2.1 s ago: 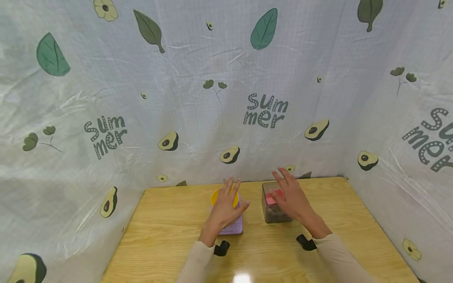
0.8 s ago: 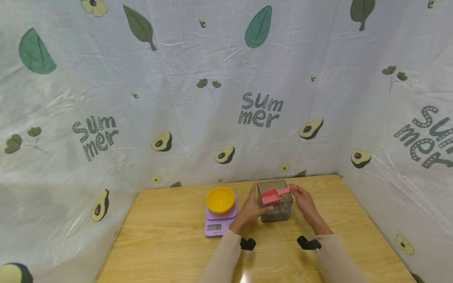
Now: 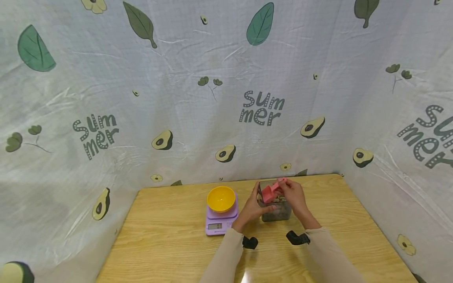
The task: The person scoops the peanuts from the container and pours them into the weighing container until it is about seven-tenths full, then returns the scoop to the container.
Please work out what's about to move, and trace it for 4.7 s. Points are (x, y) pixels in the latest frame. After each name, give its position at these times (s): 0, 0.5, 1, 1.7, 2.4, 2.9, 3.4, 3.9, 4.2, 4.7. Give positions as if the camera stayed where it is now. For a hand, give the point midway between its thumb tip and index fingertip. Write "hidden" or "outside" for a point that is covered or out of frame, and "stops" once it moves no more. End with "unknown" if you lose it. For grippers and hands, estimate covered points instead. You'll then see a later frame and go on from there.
pink plastic scoop: (272, 191) (274, 190) (285, 183) (282, 188) (281, 191) (280, 190) (279, 191) (280, 188) (283, 186) (283, 182)
scoopful of peanuts: hidden hidden hidden hidden hidden hidden (272, 196) (273, 191) (275, 188) (276, 183)
right hand: (275, 180) (280, 181) (287, 178) (284, 181) (283, 183) (284, 182) (283, 183) (291, 182) (296, 182) (296, 176)

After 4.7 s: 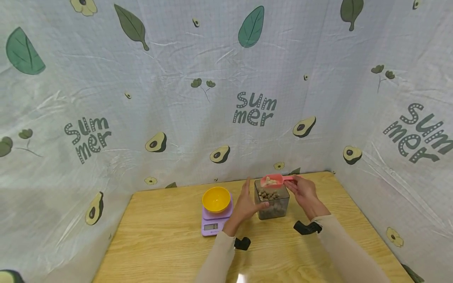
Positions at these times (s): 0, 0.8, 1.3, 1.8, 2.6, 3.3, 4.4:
pink plastic scoop: (277, 181) (246, 181) (234, 187) (227, 190) (242, 181) (274, 176) (276, 183)
scoopful of peanuts: (270, 182) (238, 184) (228, 190) (222, 197) (216, 205) stops
left hand: (255, 189) (216, 193) (211, 199) (210, 203) (209, 197) (243, 187) (260, 192)
right hand: (289, 175) (257, 175) (244, 180) (231, 181) (253, 175) (285, 170) (274, 182)

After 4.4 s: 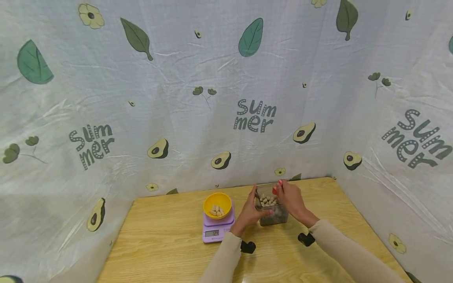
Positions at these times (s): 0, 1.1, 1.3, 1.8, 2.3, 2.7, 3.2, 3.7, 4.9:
pink plastic scoop: (277, 188) (272, 192) (274, 191) (274, 192) (273, 192) (271, 191) (273, 190) (275, 189) (261, 181)
scoopful of peanuts: hidden hidden hidden hidden hidden (264, 197) (266, 195) (269, 191) (254, 184)
right hand: (275, 187) (274, 186) (276, 183) (275, 184) (275, 183) (276, 184) (280, 183) (286, 183) (272, 174)

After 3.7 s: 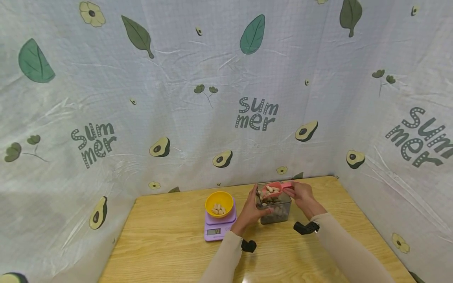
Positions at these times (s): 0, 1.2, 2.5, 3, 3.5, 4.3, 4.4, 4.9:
pink plastic scoop: (277, 188) (262, 180) (231, 192) (238, 183) (261, 179) (282, 183) (282, 184) (281, 190)
scoopful of peanuts: (271, 189) (256, 182) (224, 203) hidden hidden hidden hidden hidden
left hand: (261, 195) (237, 190) (212, 206) (210, 204) (217, 193) (257, 193) (259, 194) (261, 195)
right hand: (288, 182) (274, 173) (234, 183) (244, 175) (272, 173) (289, 175) (288, 177) (283, 182)

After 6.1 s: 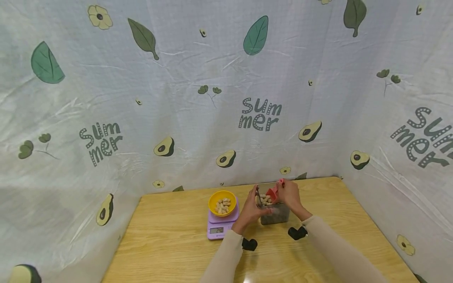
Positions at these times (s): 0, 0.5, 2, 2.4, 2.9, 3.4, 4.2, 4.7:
pink plastic scoop: (275, 193) (275, 192) (282, 183) (272, 184) (252, 186) (238, 190) (232, 187) (251, 185)
scoopful of peanuts: hidden (267, 197) (273, 184) (263, 185) (243, 187) (229, 195) hidden hidden
left hand: (262, 196) (262, 196) (258, 197) (248, 196) (222, 199) (214, 204) (213, 207) (211, 200)
right hand: (275, 186) (277, 184) (293, 176) (283, 177) (263, 180) (246, 183) (233, 181) (261, 180)

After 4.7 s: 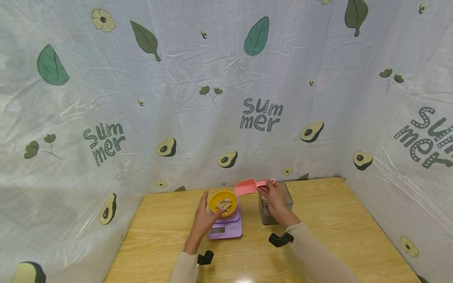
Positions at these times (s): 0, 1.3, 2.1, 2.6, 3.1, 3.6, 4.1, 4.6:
pink plastic scoop: (252, 186) (284, 191) (275, 195) (278, 196) (278, 196) (278, 193) (277, 191) (281, 189)
left hand: (212, 200) (261, 196) stops
right hand: (262, 180) (286, 182) (274, 188) (280, 188) (279, 189) (284, 185) (288, 184) (294, 184)

